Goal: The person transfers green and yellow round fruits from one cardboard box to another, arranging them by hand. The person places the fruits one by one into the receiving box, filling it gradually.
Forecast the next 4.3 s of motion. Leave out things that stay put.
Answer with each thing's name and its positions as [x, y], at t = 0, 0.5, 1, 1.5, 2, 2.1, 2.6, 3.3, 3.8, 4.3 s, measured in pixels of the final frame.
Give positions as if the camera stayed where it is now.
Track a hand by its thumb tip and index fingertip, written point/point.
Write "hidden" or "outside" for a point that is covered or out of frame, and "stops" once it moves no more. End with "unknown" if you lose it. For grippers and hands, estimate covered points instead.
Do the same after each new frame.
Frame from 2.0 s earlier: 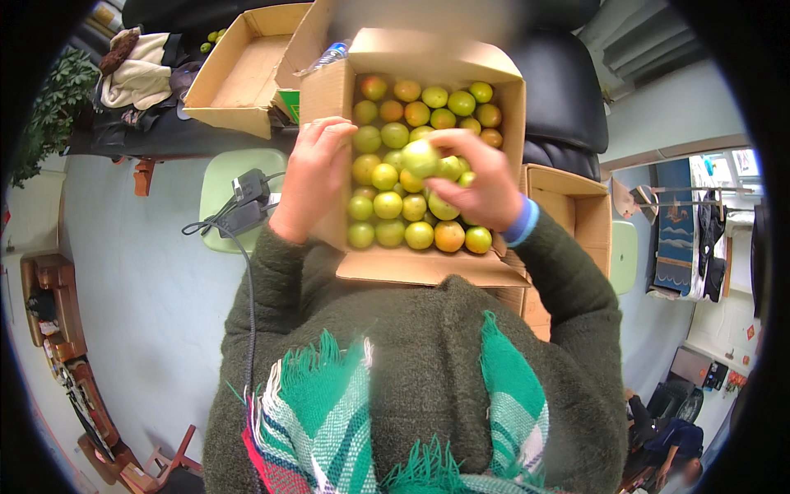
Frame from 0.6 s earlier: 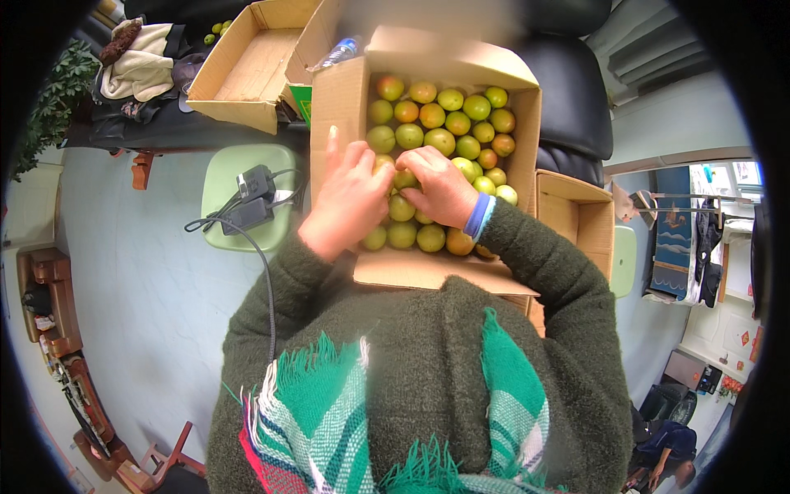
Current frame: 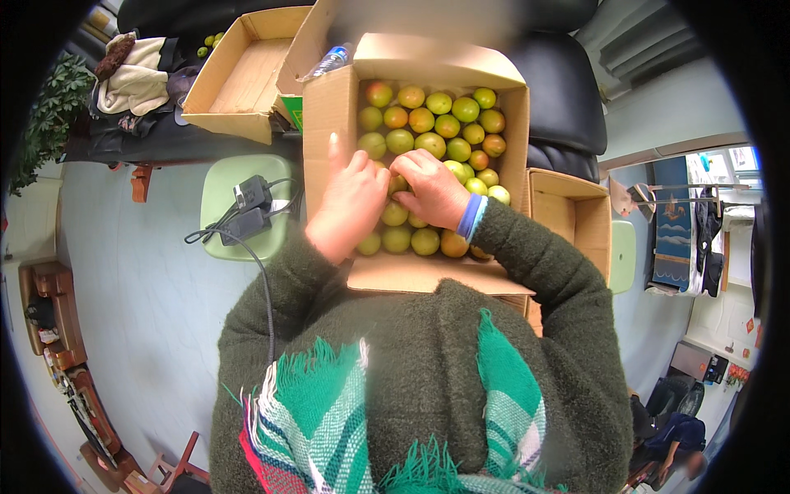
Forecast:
red-orange round fruit: [379, 94] [379, 94] [379, 94] [379, 94] [379, 94] [379, 94] [379, 94] [375, 95] [428, 148] [427, 160]
yellow-orange round fruit: [411, 96] [411, 96] [411, 96] [411, 96] [407, 97] [405, 96] [394, 155] [398, 156] stops
green round fruit: [438, 103] [438, 103] [438, 98] [371, 161] [372, 159] [371, 158] hidden hidden hidden hidden
left hand: [379, 199]/[370, 184] [385, 195]/[380, 174] [380, 184]/[385, 160] [358, 166]/[364, 151] [365, 175]/[371, 163] [360, 174]/[368, 160] [367, 170]/[376, 149] [378, 176]/[384, 152] [387, 172]/[398, 148] [417, 173]/[426, 153]
right hand: [400, 195]/[394, 174] [437, 132]/[437, 117] [437, 105]/[437, 87] [372, 176]/[370, 151] [410, 108]/[409, 87] [404, 108]/[403, 87] [398, 169]/[397, 147] [376, 106]/[367, 86] [433, 159]/[430, 141] [464, 137]/[457, 124]

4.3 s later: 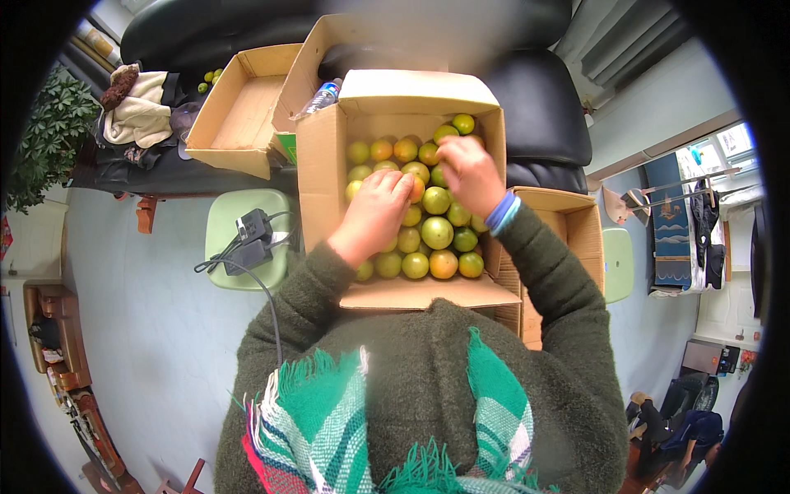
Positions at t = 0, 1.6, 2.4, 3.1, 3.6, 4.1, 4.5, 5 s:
yellow-green round fruit: [470, 144] [470, 144] [470, 144] [466, 133] [432, 163] stops
green round fruit: [449, 143] [474, 193] stops
small yellow-green round fruit: [463, 123] [447, 140] [453, 181] stops
left hand: [405, 201]/[412, 181] [397, 206]/[407, 175] [397, 209]/[407, 177] [392, 208]/[401, 176] [376, 201]/[386, 172] [363, 196]/[374, 172] [372, 203]/[381, 178] [380, 209]/[384, 198]
right hand: [447, 163]/[439, 151] [459, 154]/[446, 136] [465, 187]/[455, 169] [472, 154]/[462, 143] [433, 168]/[431, 153] [440, 167]/[438, 147] [474, 204]/[478, 200] [486, 222]/[490, 214]

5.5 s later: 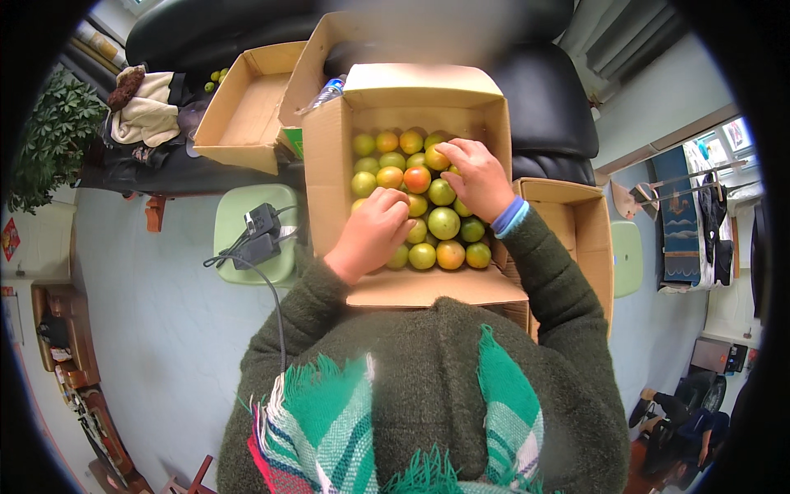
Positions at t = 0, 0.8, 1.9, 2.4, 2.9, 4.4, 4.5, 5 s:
red-orange round fruit: [417, 179] [417, 179] [417, 180] [457, 210] [551, 194] [527, 206] stops
yellow-green round fruit: [437, 157] [440, 147] [461, 172] [461, 172] [461, 172] [490, 204] [495, 206] [549, 212]
left hand: [412, 224]/[400, 221] [407, 209]/[394, 212] [411, 195]/[415, 165] [447, 226]/[456, 196] [433, 215]/[441, 198] [478, 217]/[498, 194] [480, 222]/[502, 195] [431, 207]/[443, 183]
right hand: [448, 174]/[440, 146] [442, 161]/[438, 132] [534, 204]/[537, 202] [463, 228]/[461, 197] [547, 197]/[551, 192] [485, 214]/[493, 193] [492, 214]/[502, 192] [541, 205]/[545, 207]

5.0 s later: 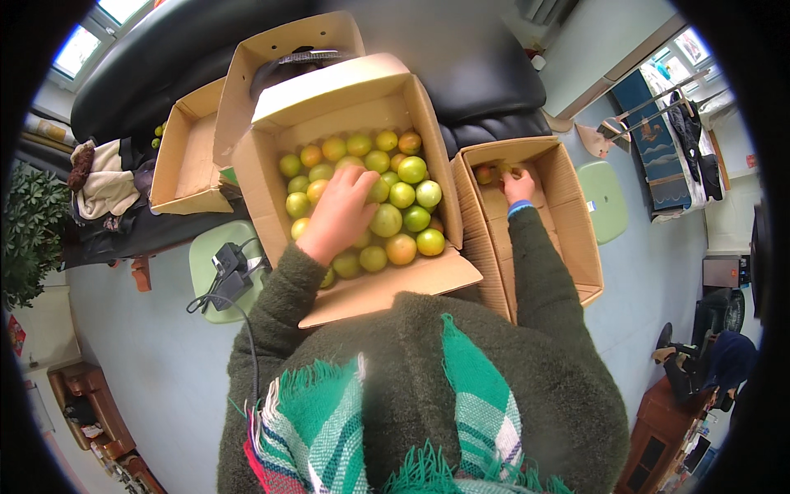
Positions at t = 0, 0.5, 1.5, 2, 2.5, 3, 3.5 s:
yellow-orange round fruit: [317, 190] [317, 190] [317, 190] [317, 190] [324, 188] [402, 208] [533, 176]
light green round fruit: [377, 189] [375, 188] [522, 174] [516, 171] stops
left hand: [372, 206]/[376, 179] [372, 203]/[373, 173] [382, 220]/[386, 201] [371, 220]/[375, 208] [327, 202]/[319, 177] [395, 231]/[403, 199] [361, 210]/[363, 191]
right hand: [501, 168]/[506, 169] [506, 160]/[509, 158] [515, 168]/[523, 167] [517, 170]/[523, 171] [463, 169]/[460, 165] [398, 225]/[395, 196] [525, 173]/[533, 174]

